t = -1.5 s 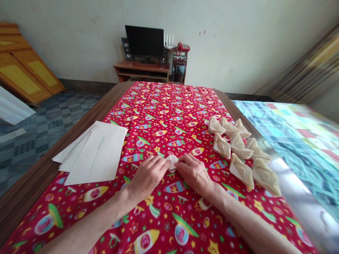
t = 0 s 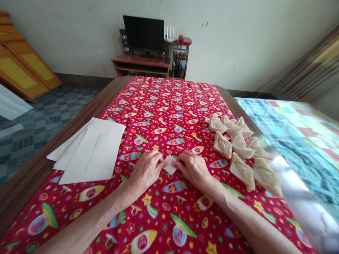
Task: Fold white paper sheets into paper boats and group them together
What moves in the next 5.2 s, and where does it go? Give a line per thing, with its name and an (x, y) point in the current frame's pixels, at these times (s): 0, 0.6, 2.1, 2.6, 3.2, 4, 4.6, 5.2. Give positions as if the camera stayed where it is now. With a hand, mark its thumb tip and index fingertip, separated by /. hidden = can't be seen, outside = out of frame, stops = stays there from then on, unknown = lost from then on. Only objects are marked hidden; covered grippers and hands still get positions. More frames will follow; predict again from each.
white paper boat: (170, 165) (169, 165) (172, 160) (170, 153) (174, 160) (172, 160) (170, 160) (170, 154)
left hand: (164, 162)/(161, 165) (161, 162)/(157, 165) (166, 151)/(166, 154) (153, 148)/(152, 151) (158, 165)/(177, 158) (166, 175)/(174, 162) (159, 164)/(165, 156) (168, 153)/(172, 153)
right hand: (175, 163)/(180, 165) (174, 164)/(180, 165) (182, 155)/(182, 158) (187, 152)/(187, 154) (184, 156)/(185, 159) (177, 173)/(174, 161) (182, 165)/(179, 156) (178, 166)/(178, 168)

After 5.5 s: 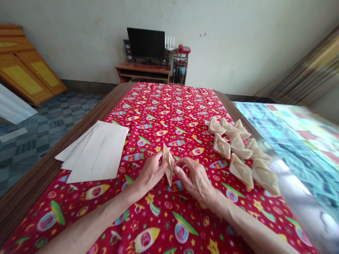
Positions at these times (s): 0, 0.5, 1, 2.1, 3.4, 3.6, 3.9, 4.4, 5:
white paper boat: (168, 164) (174, 167) (173, 166) (244, 170) (241, 169) (240, 169) (239, 169) (242, 169) (243, 169)
left hand: (168, 159)/(171, 159) (170, 161)/(173, 153) (170, 163)/(176, 158) (173, 167)/(179, 164) (174, 169)/(182, 168) (174, 169)/(182, 167) (174, 169)/(183, 169) (239, 154)/(238, 155) (239, 154)/(234, 154)
right hand: (175, 169)/(177, 170) (179, 162)/(183, 170) (180, 160)/(178, 155) (253, 167)/(250, 168) (252, 175)/(241, 167) (248, 176)/(239, 166) (247, 178)/(238, 167) (250, 177)/(240, 167) (248, 172)/(238, 165)

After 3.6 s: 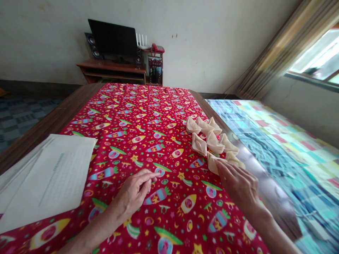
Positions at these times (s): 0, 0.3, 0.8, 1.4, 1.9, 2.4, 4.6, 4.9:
left hand: (152, 178)/(162, 174) (152, 179)/(163, 176) (213, 151)/(213, 151) (214, 150)/(210, 151) (217, 146)/(210, 148) (184, 154)/(180, 160) unknown
right hand: (223, 171)/(215, 163) (222, 173)/(214, 164) (224, 171)/(215, 163) (222, 167)/(214, 161) (218, 163)/(215, 167) unknown

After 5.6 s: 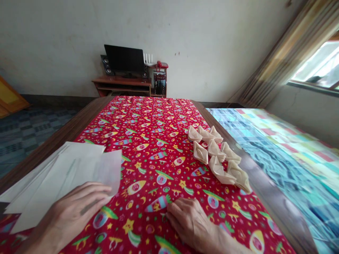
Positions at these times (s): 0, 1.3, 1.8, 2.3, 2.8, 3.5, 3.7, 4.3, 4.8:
white paper sheet: (93, 179) (156, 181) (153, 184) (155, 177) (156, 173) stops
left hand: (108, 200)/(108, 201) (156, 224)/(160, 196) (134, 204)/(143, 203) (140, 181)/(131, 193) (144, 170)/(144, 171) (143, 178)/(146, 165) (154, 187)/(162, 177) (157, 193)/(165, 179) (157, 193)/(166, 180)
right hand: (169, 214)/(172, 220) (170, 202)/(164, 204) (181, 200)/(174, 200) (174, 178)/(179, 188) (173, 172)/(177, 178) (173, 169)/(177, 176) (173, 170)/(177, 176) (173, 170)/(177, 176) (174, 170)/(177, 173)

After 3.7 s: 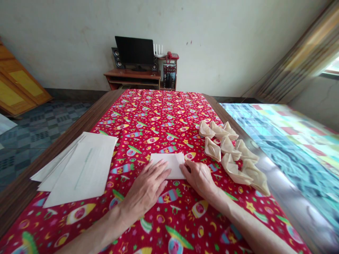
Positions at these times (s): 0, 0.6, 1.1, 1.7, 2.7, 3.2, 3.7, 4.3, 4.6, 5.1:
white paper sheet: (167, 167) (167, 166) (167, 167) (167, 167) (168, 167) (167, 166) (160, 172) (164, 173) (164, 169) (164, 168)
left hand: (165, 180)/(172, 171) (167, 186)/(175, 173) (167, 187)/(176, 174) (166, 188)/(174, 175) (162, 180)/(167, 169) (159, 180)/(162, 177) (147, 171)/(157, 165) (150, 180)/(155, 183) (153, 174)/(149, 181) (155, 165)/(148, 173)
right hand: (183, 165)/(187, 171) (183, 165)/(187, 171) (184, 165)/(186, 169) (175, 194)/(171, 178) (171, 186)/(164, 179) (167, 182)/(163, 179) (171, 181)/(164, 176) (180, 181)/(178, 182) (177, 177)/(181, 185) (178, 169)/(182, 177)

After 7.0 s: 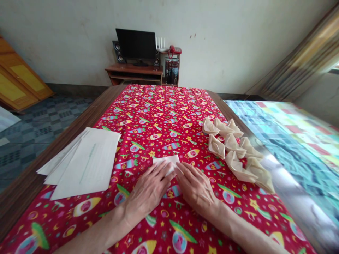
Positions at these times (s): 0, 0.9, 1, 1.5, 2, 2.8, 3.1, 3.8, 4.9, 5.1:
white paper sheet: (167, 166) (167, 167) (167, 167) (167, 166) (174, 150) (172, 164) (174, 161) stops
left hand: (170, 183)/(178, 172) (148, 190)/(156, 176) (150, 188)/(157, 176) (160, 187)/(169, 177) (155, 163)/(167, 148) (169, 182)/(172, 181) (167, 171)/(165, 177) (166, 169)/(163, 175) (165, 170)/(167, 165) (170, 176)/(177, 172)
right hand: (181, 179)/(173, 171) (184, 181)/(178, 173) (184, 181)/(178, 173) (180, 166)/(182, 167) (189, 159)/(188, 160) (182, 180)/(180, 182) (184, 178)/(183, 178) (184, 185)/(178, 176) (183, 181)/(179, 176) (184, 182)/(179, 177)

